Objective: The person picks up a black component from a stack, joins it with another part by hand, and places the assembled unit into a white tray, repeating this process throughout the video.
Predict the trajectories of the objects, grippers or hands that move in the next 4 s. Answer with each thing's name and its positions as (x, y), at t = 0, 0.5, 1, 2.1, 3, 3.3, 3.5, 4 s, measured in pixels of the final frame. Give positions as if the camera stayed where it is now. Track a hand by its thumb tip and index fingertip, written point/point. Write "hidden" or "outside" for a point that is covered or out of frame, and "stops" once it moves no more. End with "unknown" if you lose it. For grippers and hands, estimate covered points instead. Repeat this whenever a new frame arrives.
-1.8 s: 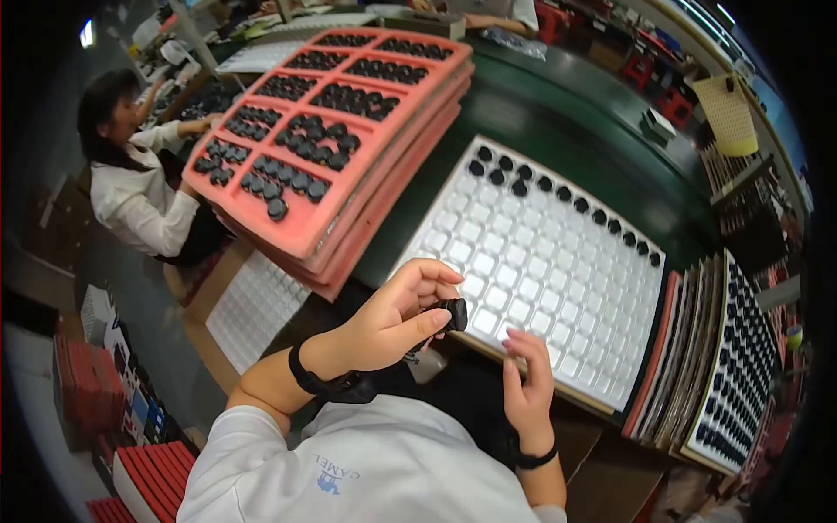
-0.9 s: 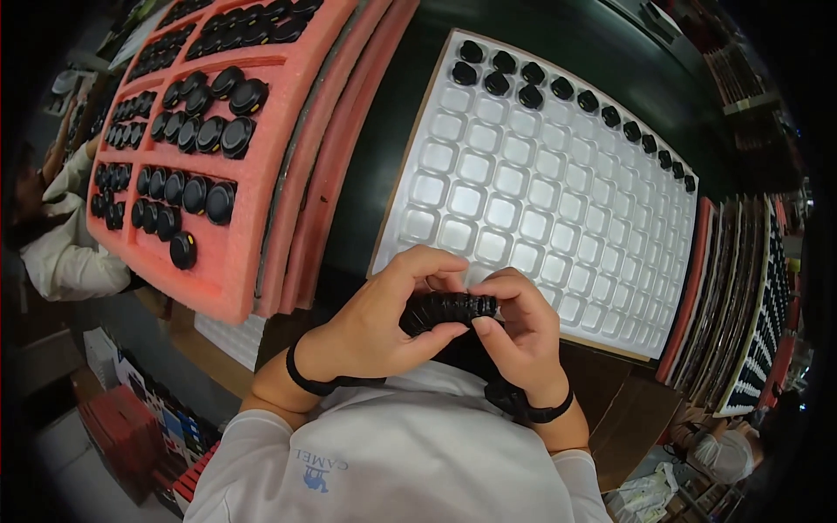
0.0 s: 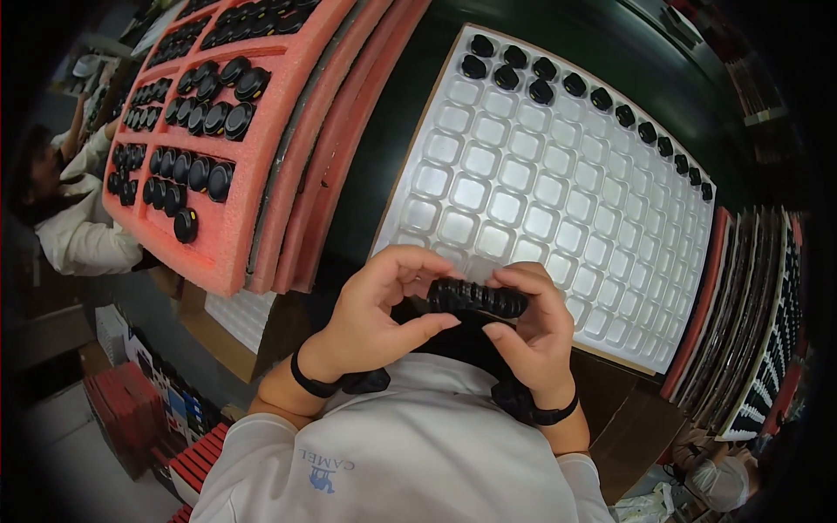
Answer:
stack of black oval caps: (477, 298) (493, 321) (483, 320) (479, 325) (425, 357) (400, 347) (383, 361) (306, 359)
left hand: (448, 326)/(447, 265) (458, 336)/(471, 291) (454, 346)/(459, 288) (452, 340)/(464, 306) (444, 382)/(457, 369) (419, 395)/(428, 383) (414, 391)/(423, 370) (330, 390)/(337, 378)
right hand: (488, 322)/(497, 281) (493, 337)/(505, 302) (487, 336)/(492, 303) (480, 341)/(501, 308) (436, 380)/(431, 347) (424, 379)/(424, 328) (400, 386)/(387, 348) (303, 351)/(277, 316)

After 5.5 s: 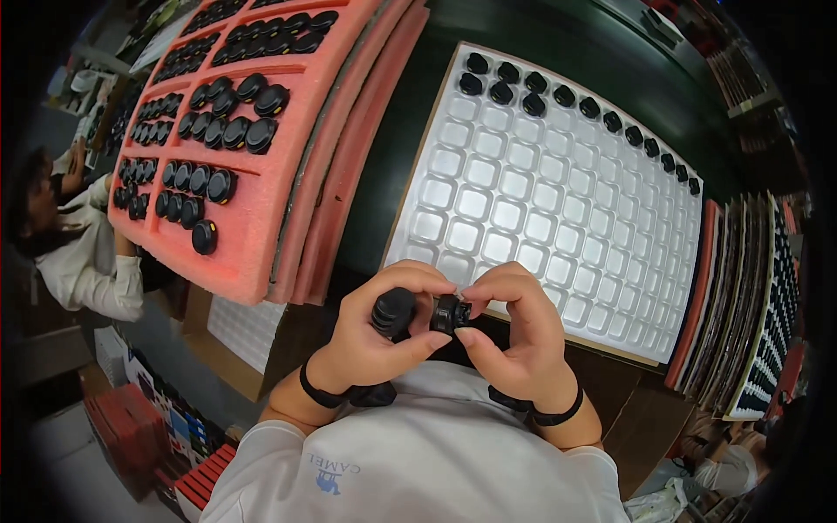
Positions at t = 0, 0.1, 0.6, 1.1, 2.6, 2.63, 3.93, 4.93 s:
stack of black oval caps: (392, 311) (395, 310) (390, 284) (396, 280) (399, 320) (397, 320) (428, 272) (457, 261)
black round housing: (445, 314) (448, 313) (442, 298) (441, 295) (452, 318) (452, 317) (501, 263) (566, 119)
black oval cap: (463, 314) (465, 315) (477, 303) (492, 292) (472, 317) (483, 312) (515, 263) (567, 116)
left hand: (443, 340)/(446, 288) (445, 338)/(449, 287) (434, 314)/(446, 273) (413, 303)/(447, 278) (451, 339)/(449, 292) (451, 339)/(449, 292) (471, 294)/(466, 264) (482, 269)/(485, 266)
right hand: (460, 331)/(470, 295) (466, 330)/(476, 293) (478, 306)/(467, 277) (522, 266)/(472, 267) (481, 304)/(479, 279) (482, 304)/(480, 278) (515, 281)/(518, 251) (555, 125)/(560, 108)

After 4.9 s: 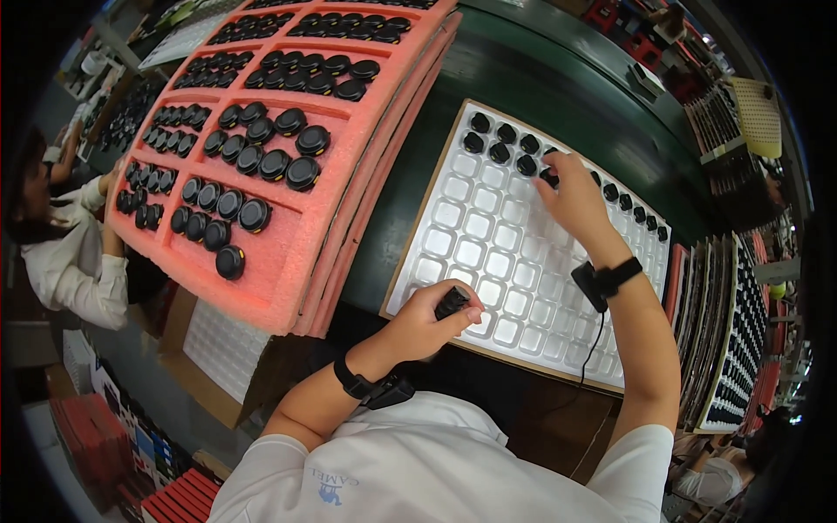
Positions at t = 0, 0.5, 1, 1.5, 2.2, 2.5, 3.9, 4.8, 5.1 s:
stack of black oval caps: (451, 303) (423, 306) (410, 313) (381, 333) (407, 329) (414, 327) (413, 348) (412, 334) (423, 309)
black round housing: (302, 173) (302, 173) (297, 174) (415, 305) (451, 333) (455, 333) (456, 343) (456, 329) (503, 261)
black oval cap: hidden (430, 296) (303, 166) (432, 297) (489, 328) (495, 325) (484, 339) (468, 330) (512, 260)
left hand: (473, 311)/(475, 308) (454, 319)/(461, 317) (437, 321)/(442, 323) (423, 347)/(421, 314) (443, 349)/(449, 312) (448, 346)/(453, 313) (454, 363)/(453, 321) (454, 346)/(448, 307) (459, 321)/(459, 294)
right hand: (539, 183)/(545, 168) (440, 308)/(427, 286) (325, 174)/(308, 152) (436, 312)/(427, 285) (494, 321)/(473, 307) (515, 307)/(477, 306) (477, 337)/(470, 314) (473, 343)/(477, 317) (513, 278)/(515, 255)

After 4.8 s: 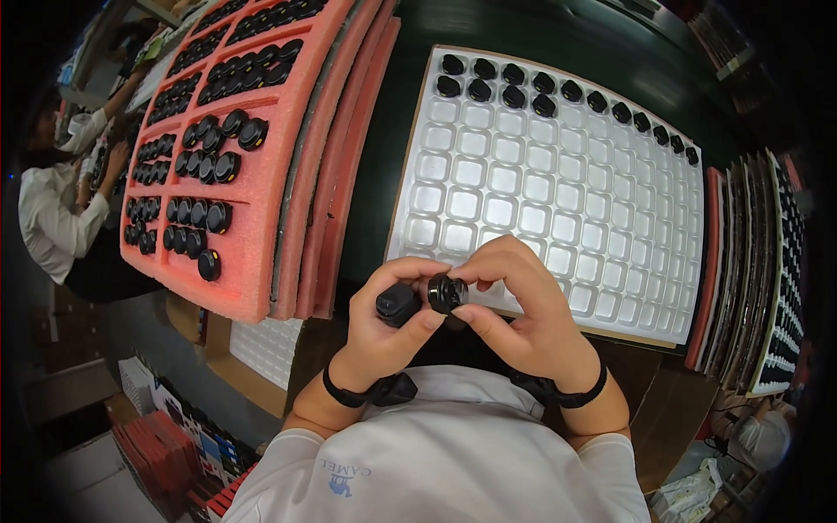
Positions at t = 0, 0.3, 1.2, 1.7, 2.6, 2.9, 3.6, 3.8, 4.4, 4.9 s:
stack of black oval caps: (396, 303) (420, 274) (437, 268) (420, 274) (437, 260) (386, 275) (415, 283) (415, 288) (415, 304) (413, 307)
black round housing: (443, 293) (494, 207) (575, 115) stops
black round housing: (252, 135) (252, 135) (252, 135) (252, 135) (246, 171) (400, 268) (462, 285) (462, 284) (464, 297) (465, 301)
black oval cap: (458, 293) (505, 204) (576, 114) stops
black oval cap: hidden hidden hidden hidden (178, 185) (304, 262) (516, 272) (525, 277) (497, 289) (499, 291)
left hand: (445, 312)/(437, 268) (462, 282)/(459, 252) (466, 275)/(470, 257) (456, 277)/(462, 258) (463, 263)/(469, 252) (429, 278)/(432, 246) (444, 294)/(465, 264) (456, 300)/(458, 261) (465, 313)/(455, 268) (462, 322)/(455, 275)
right hand: (463, 308)/(461, 277) (511, 225)/(507, 198) (566, 119)/(569, 101) (430, 285)/(405, 258) (277, 168)/(265, 143) (433, 285)/(428, 249) (512, 273)/(487, 255) (513, 277)/(492, 250) (483, 291)/(474, 264) (478, 295)/(475, 267)

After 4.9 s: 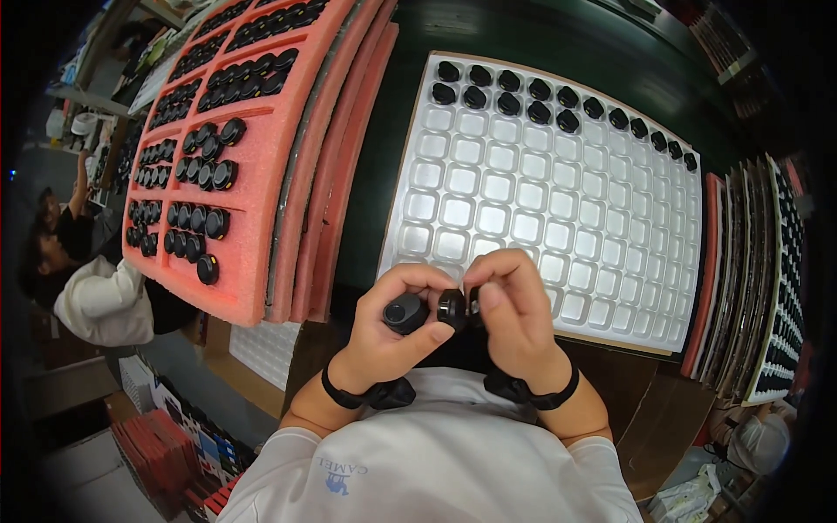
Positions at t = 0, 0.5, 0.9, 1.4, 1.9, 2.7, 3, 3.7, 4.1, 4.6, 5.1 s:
stack of black oval caps: (404, 312) (399, 312) (408, 298) (430, 268) (433, 269) hidden hidden (378, 290) (383, 300) (389, 306) (392, 316)
black round housing: (451, 309) (446, 306) (451, 292) (585, 134) (595, 131) stops
black round housing: (217, 224) (217, 224) (217, 224) (217, 224) (217, 224) (217, 224) (219, 226) (413, 268) (430, 291) (433, 294) (438, 306)
black oval cap: (473, 303) (464, 306) (464, 293) (589, 132) stops
black oval cap: hidden hidden hidden hidden hidden (287, 273) (203, 228) (420, 266) (451, 290) (449, 293) (453, 299)
left hand: (452, 329)/(446, 281) (449, 327)/(442, 278) (453, 313)/(447, 267) (462, 269)/(463, 251) (464, 272)/(465, 254) (461, 273)/(463, 246) (472, 274)/(475, 260) (415, 297)/(420, 248) (422, 312)/(433, 267) (434, 313)/(426, 269) (438, 326)/(428, 278)
right hand: (468, 302)/(465, 274) (466, 320)/(469, 272) (468, 309)/(469, 277) (589, 144)/(594, 131) (592, 136)/(598, 122) (328, 280)/(288, 255) (238, 229)/(209, 215) (424, 291)/(408, 258) (458, 305)/(452, 271) (481, 289)/(465, 259) (453, 300)/(444, 270)

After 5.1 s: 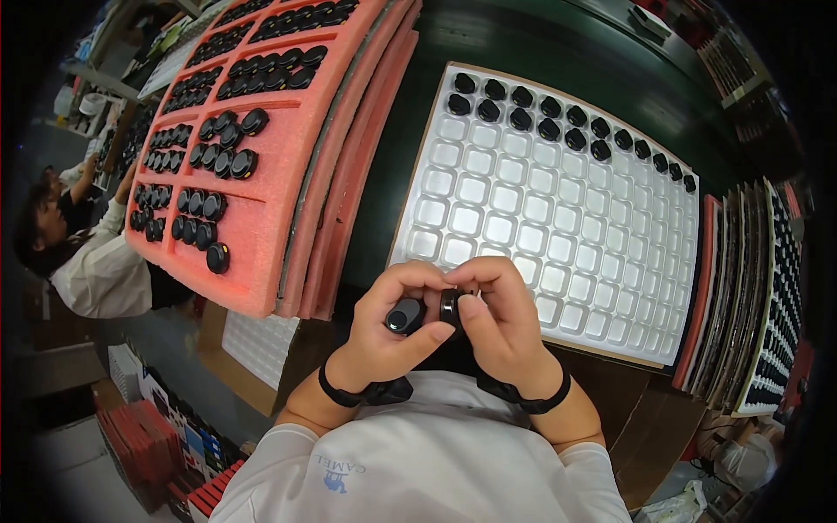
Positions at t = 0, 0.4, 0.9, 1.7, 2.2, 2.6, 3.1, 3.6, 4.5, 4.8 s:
stack of black oval caps: (404, 315) (401, 316) (397, 307) (431, 270) (439, 274) (421, 300) hidden hidden (402, 310) (399, 316)
black round housing: (450, 307) (447, 303) (440, 295) (627, 161) stops
black round housing: (217, 258) (217, 258) (217, 258) (217, 258) (217, 258) (217, 258) (217, 258) (239, 289) (448, 301) (446, 302)
black oval cap: (466, 301) (463, 298) (456, 295) (629, 160) (622, 162) stops
black oval cap: hidden hidden hidden hidden hidden hidden (254, 283) (249, 280) (492, 300) (486, 301)
left hand: (448, 326)/(441, 280) (446, 331)/(438, 280) (443, 321)/(433, 268) (465, 272)/(462, 253) (470, 278)/(470, 247) (452, 298)/(441, 228) (427, 295)/(426, 260) (417, 286)/(413, 257) (450, 325)/(449, 276) (450, 324)/(444, 279)
right hand: (465, 302)/(457, 273) (475, 301)/(462, 266) (455, 316)/(461, 279) (627, 169)/(634, 159) (608, 170)/(612, 146) (442, 309)/(410, 288) (277, 287)/(243, 269) (268, 295)/(244, 268) (496, 312)/(481, 283) (497, 300)/(484, 272)

